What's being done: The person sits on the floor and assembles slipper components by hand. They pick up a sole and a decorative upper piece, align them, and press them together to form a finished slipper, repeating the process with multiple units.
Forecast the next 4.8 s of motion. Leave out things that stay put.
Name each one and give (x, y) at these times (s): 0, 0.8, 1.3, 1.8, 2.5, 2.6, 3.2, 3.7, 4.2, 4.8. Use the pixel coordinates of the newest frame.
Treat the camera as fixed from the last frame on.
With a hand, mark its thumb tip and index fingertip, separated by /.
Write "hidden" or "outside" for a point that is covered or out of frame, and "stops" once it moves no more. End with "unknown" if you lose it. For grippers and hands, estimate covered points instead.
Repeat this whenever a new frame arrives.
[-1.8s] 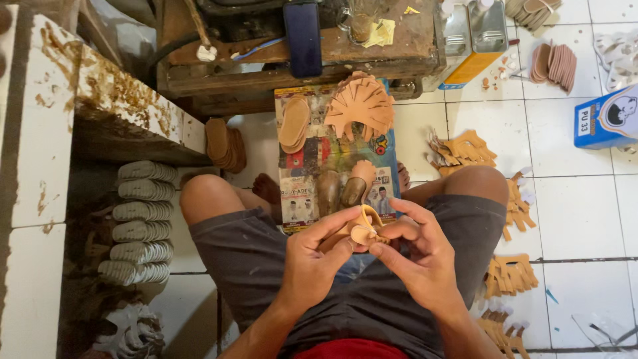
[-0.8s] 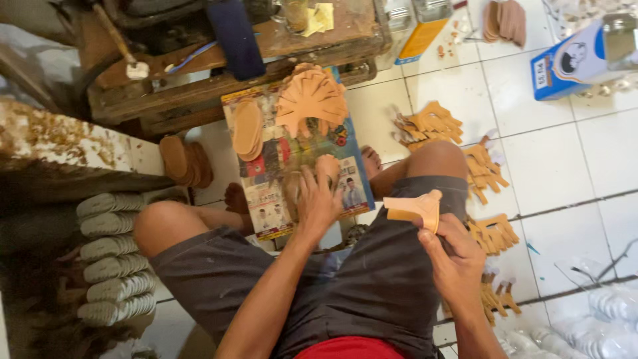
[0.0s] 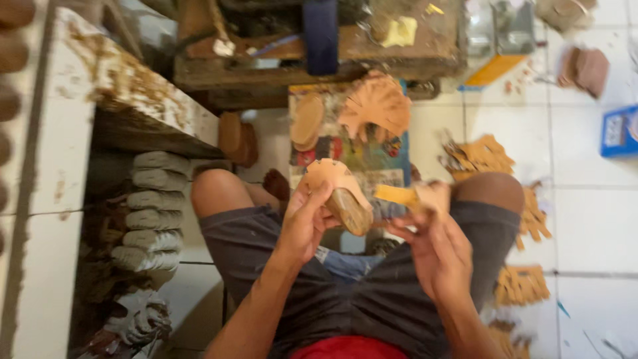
tan heel strap piece: (419, 197) (375, 227) (379, 228) (375, 230) (364, 238) (361, 238) (376, 200) (304, 196) (252, 198) (262, 197)
wooden shoe last with tan upper: (339, 194) (354, 211) (356, 213) (350, 221) (340, 233) (338, 233) (366, 178) (328, 181) (266, 212) (270, 212)
left hand: (326, 183)/(334, 170) (348, 208)/(346, 189) (362, 228)/(340, 190) (352, 234)/(332, 204) (344, 245)/(323, 216) (340, 243)/(320, 214) (365, 208)/(356, 196) (311, 212)/(300, 198) (268, 210)/(264, 200) (268, 206)/(266, 199)
right hand: (440, 223)/(421, 217) (379, 253)/(393, 218) (370, 250)/(389, 222) (371, 252)/(382, 222) (357, 264)/(369, 232) (356, 263)/(366, 234) (400, 200)/(388, 191) (342, 218)/(349, 193) (262, 204)/(261, 196) (269, 203)/(266, 194)

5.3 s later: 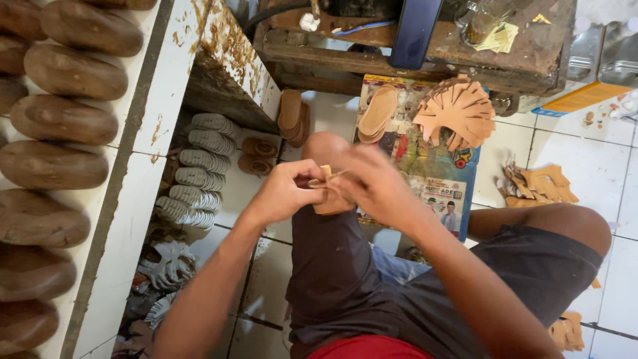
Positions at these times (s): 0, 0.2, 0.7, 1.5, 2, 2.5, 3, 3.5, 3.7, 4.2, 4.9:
tan heel strap piece: (325, 179) (335, 188) (389, 200) (397, 221) (397, 224) (416, 201) (426, 193) (321, 185) (324, 186) (325, 187) (328, 212)
wooden shoe last with tan upper: (332, 196) (340, 161) (362, 187) (372, 219) (372, 221) (409, 172) (431, 165) (324, 203) (329, 204) (329, 205) (343, 212)
left hand: (331, 194)/(325, 186) (320, 184)/(310, 179) (346, 218)/(346, 178) (383, 245)/(371, 206) (376, 239)/(368, 206) (404, 213)/(393, 199) (414, 204)/(401, 199) (321, 203)/(313, 192) (329, 206)/(322, 195) (334, 202)/(322, 195) (331, 236)/(330, 217)
right hand: (341, 186)/(338, 164) (381, 181)/(387, 168) (384, 230)/(401, 205) (393, 259)/(412, 227) (390, 253)/(407, 224) (442, 203)/(437, 198) (445, 207)/(440, 206) (333, 204)/(327, 191) (336, 203)/(333, 195) (339, 196)/(335, 191) (335, 225)/(348, 169)

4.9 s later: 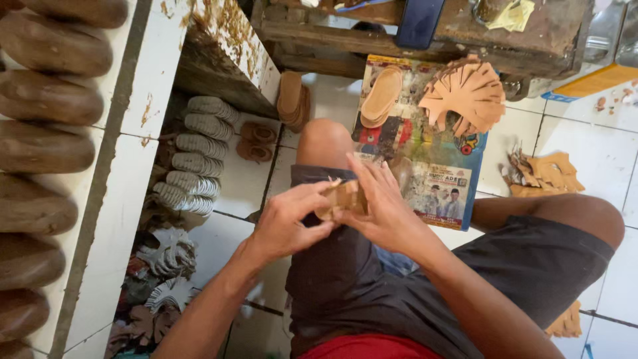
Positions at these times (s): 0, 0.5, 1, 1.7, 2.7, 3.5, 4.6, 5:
tan heel strap piece: (329, 199) (336, 196) (332, 202) (336, 208) (408, 183) (388, 185) (382, 203) (372, 199)
wooden shoe last with tan upper: (345, 199) (354, 206) (348, 215) (340, 220) (401, 181) (391, 151) (391, 159) (378, 161)
left hand: (332, 223)/(330, 204) (334, 229)/(327, 217) (329, 235)/(325, 222) (332, 238)/(325, 226) (370, 199)/(404, 206) (394, 194)/(366, 184) (377, 189)/(371, 135) (368, 191)/(357, 139)
right hand: (336, 213)/(350, 154) (350, 201)/(343, 175) (343, 203)/(341, 196) (355, 231)/(339, 211) (421, 143)/(405, 140) (437, 177)/(442, 132) (394, 191)/(387, 154) (400, 167)/(386, 138)

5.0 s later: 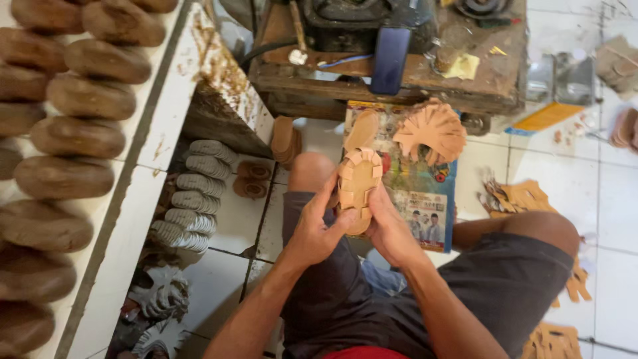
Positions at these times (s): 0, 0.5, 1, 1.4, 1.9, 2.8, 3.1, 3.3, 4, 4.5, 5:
tan heel strap piece: (355, 219) (323, 217) (319, 230) (324, 234) (294, 253) hidden hidden hidden hidden hidden hidden
wooden shoe last with tan upper: (359, 187) (322, 193) (313, 205) (323, 211) (293, 226) (247, 207) (238, 204) stops
bare wooden shoe last: (379, 205) (379, 205) (379, 205) (379, 205) (379, 205) (378, 204) (399, 218) (417, 230) (414, 181) (416, 184) (426, 200)
tan oval insole: (362, 129) (362, 129) (362, 129) (362, 129) (362, 129) (362, 129) (362, 129) (366, 123) (376, 189) (411, 158) (415, 166)
left hand: (350, 212)/(338, 167) (313, 189)/(321, 173) (311, 197)/(313, 188) (331, 203)/(327, 194) (278, 233)/(296, 202) (239, 154)/(229, 154) (378, 108)/(364, 86) (377, 122)/(360, 93) (368, 176)/(370, 165) (433, 218)/(396, 169) (441, 245)/(408, 165)
right hand: (376, 190)/(364, 168) (332, 185)/(326, 160) (325, 204)/(316, 177) (344, 202)/(334, 186) (374, 184)/(366, 170) (371, 220)/(391, 189) (397, 219)/(399, 207) (422, 230)/(416, 219) (404, 203)/(425, 177) (415, 224)/(440, 189) (424, 246)/(453, 223)

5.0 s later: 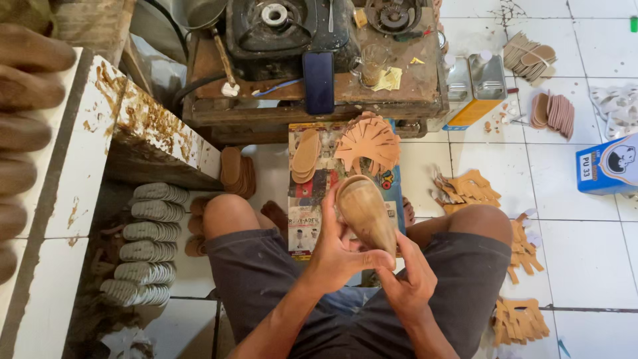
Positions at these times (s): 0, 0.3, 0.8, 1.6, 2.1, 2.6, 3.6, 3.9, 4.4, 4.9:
bare wooden shoe last: (367, 215) (359, 217) (347, 212) (380, 157) (373, 186) (376, 215) (361, 288) (365, 323) outside outside
tan oval insole: (356, 182) (352, 185) hidden hidden hidden (369, 176) hidden hidden hidden hidden
tan fan-shaped upper piece: (367, 143) (367, 143) (359, 131) (459, 69) (425, 171) (428, 203) (342, 268) (356, 301) outside outside
left hand: (385, 259)/(347, 183) (375, 260)/(344, 190) (361, 239)/(337, 193) (407, 179)/(386, 122) (387, 224)/(353, 155) (391, 261)/(362, 177) (369, 308)/(356, 237) outside/(358, 262) outside/(355, 326) outside/(348, 340)
right hand: (378, 258)/(399, 232) (370, 253)/(389, 230) (358, 152)/(354, 125) (464, 85)/(476, 66) (383, 228)/(405, 201) (378, 246)/(408, 223) (360, 271)/(367, 258) (369, 301)/(368, 283) outside/(362, 342) outside/(355, 352)

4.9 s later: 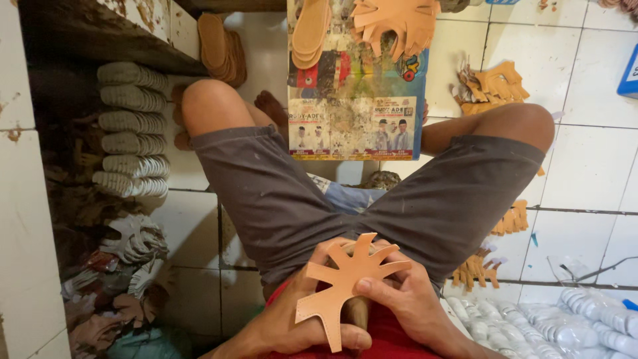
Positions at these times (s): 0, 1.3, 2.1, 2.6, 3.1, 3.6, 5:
bare wooden shoe last: (356, 305) (352, 311) (352, 312) (350, 314) (334, 319) (330, 322) (351, 315)
tan fan-shaped upper piece: (347, 279) (353, 270) (352, 268) (348, 274) (319, 285) (313, 289) (352, 269)
left hand: (362, 342)/(356, 247) (350, 285)/(349, 255) (349, 287)/(350, 256) (346, 293)/(346, 256) (314, 301)/(313, 264) (301, 306)/(302, 266) (352, 289)/(355, 251)
right hand: (362, 285)/(358, 252) (362, 283)/(360, 265) (361, 282)/(355, 258) (365, 290)/(355, 243) (354, 290)/(351, 286) (353, 285)/(347, 290) (354, 288)/(348, 262)

